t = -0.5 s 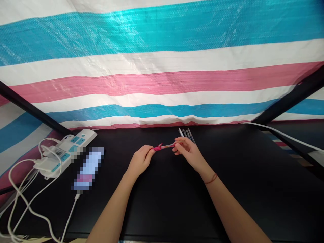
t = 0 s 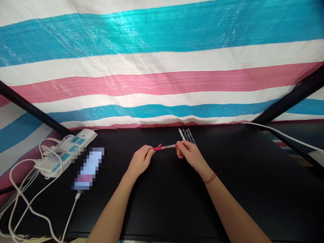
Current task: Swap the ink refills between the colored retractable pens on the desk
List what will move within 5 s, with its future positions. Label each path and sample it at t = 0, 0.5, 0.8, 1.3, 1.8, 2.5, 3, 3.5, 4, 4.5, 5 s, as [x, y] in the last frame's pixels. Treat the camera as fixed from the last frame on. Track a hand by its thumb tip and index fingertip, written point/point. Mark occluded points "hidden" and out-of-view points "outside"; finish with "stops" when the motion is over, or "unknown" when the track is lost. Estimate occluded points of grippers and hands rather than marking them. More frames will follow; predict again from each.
right hand: [176, 142]/[176, 148] [177, 142]/[176, 145] [176, 142]/[177, 148] [179, 140]/[179, 143] [189, 141]/[187, 143] [187, 141]/[188, 140] [175, 146]/[175, 144] [175, 145]/[174, 148] [173, 147]/[174, 149] [173, 147]/[172, 147] [172, 148]/[172, 146]

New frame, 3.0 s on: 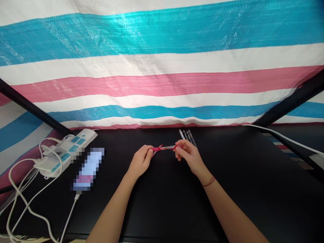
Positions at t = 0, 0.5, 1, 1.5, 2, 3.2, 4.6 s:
red retractable pen: [164, 148] [163, 149] [162, 150] [162, 148] [162, 148] [162, 151] [173, 156]
left hand: [151, 149]/[155, 150] [150, 148]/[155, 149] [149, 148]/[153, 148] [148, 147]/[152, 148] [148, 147]/[152, 150] [149, 147]/[151, 156] [174, 165]/[174, 159]
right hand: [176, 147]/[176, 145] [176, 146]/[175, 149] [174, 148]/[174, 150] [174, 149]/[173, 148] [173, 149]/[172, 147] [172, 151]/[172, 154] [175, 147]/[177, 141]

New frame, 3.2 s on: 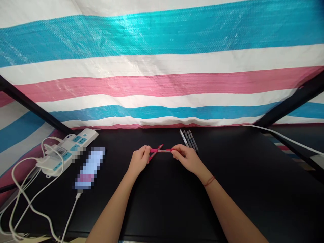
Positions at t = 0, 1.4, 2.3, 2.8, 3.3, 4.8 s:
red retractable pen: [162, 151] [173, 156] [174, 157] [174, 158] [173, 158] [172, 150]
left hand: [150, 147]/[152, 156] [174, 164]/[175, 159] [177, 166]/[175, 162] [177, 166]/[175, 163] [177, 165]/[175, 163] [175, 164]/[176, 160]
right hand: [172, 151]/[172, 153] [175, 146]/[177, 140] [175, 147]/[176, 140] [175, 147]/[176, 142] [175, 147]/[176, 141] [168, 154]/[166, 154]

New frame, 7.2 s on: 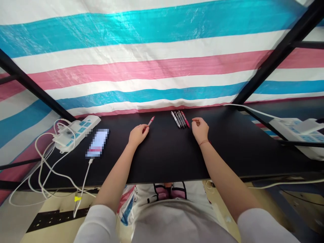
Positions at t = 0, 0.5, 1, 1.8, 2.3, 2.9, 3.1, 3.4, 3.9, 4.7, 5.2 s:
red retractable pen: [149, 124] [159, 123] [157, 118] [155, 120] [156, 120] [157, 119] [158, 119] [158, 119] [157, 120] [151, 117] [157, 115]
left hand: [148, 128]/[149, 127] [156, 126]/[159, 125] [147, 120]/[147, 120] [145, 118]/[144, 121] [147, 118]/[147, 121] [148, 120]/[148, 124] [149, 123]/[151, 124] [149, 122]/[152, 123] [148, 122]/[151, 124] [142, 119]/[147, 121] [142, 119]/[147, 120]
right hand: [194, 123]/[191, 121] [167, 118]/[168, 123] [166, 117]/[166, 123] [164, 121]/[163, 128] [165, 118]/[166, 125] [166, 119]/[167, 119] [167, 118]/[168, 118] [167, 118]/[167, 122] [166, 119]/[167, 120] [177, 113]/[175, 114] [175, 113]/[177, 113]

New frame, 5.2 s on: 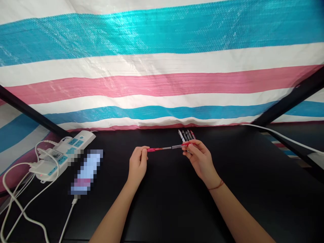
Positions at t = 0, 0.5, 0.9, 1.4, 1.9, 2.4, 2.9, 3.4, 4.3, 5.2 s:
red retractable pen: [165, 148] [165, 150] [166, 151] [166, 151] [166, 152] [166, 151] [166, 152] [166, 153] [170, 157] [172, 157]
left hand: [145, 150]/[151, 149] [151, 152]/[155, 149] [152, 153]/[156, 150] [151, 153]/[155, 150] [152, 153]/[156, 151] [152, 153]/[156, 151] [151, 153]/[155, 151] [152, 154]/[157, 152] [164, 164]/[165, 162] [169, 166]/[168, 164]
right hand: [189, 144]/[190, 143] [180, 150]/[180, 148] [180, 149]/[179, 151] [179, 151]/[179, 152] [180, 150]/[180, 155] [179, 153]/[177, 149] [179, 153]/[178, 155] [179, 153]/[179, 157] [180, 151]/[179, 150] [179, 152]/[182, 142]

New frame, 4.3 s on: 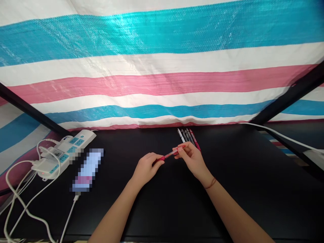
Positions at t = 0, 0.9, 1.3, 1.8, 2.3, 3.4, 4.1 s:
red retractable pen: [169, 155] [171, 154] [173, 156] [173, 157] [172, 159] stops
left hand: [163, 161]/[164, 160] [168, 164]/[167, 161] [167, 164]/[170, 167] [172, 166]/[174, 169] stops
right hand: [178, 148]/[178, 148] [178, 149]/[181, 140] [177, 150]/[180, 140] [173, 152]/[175, 142] [171, 153]/[173, 143] stops

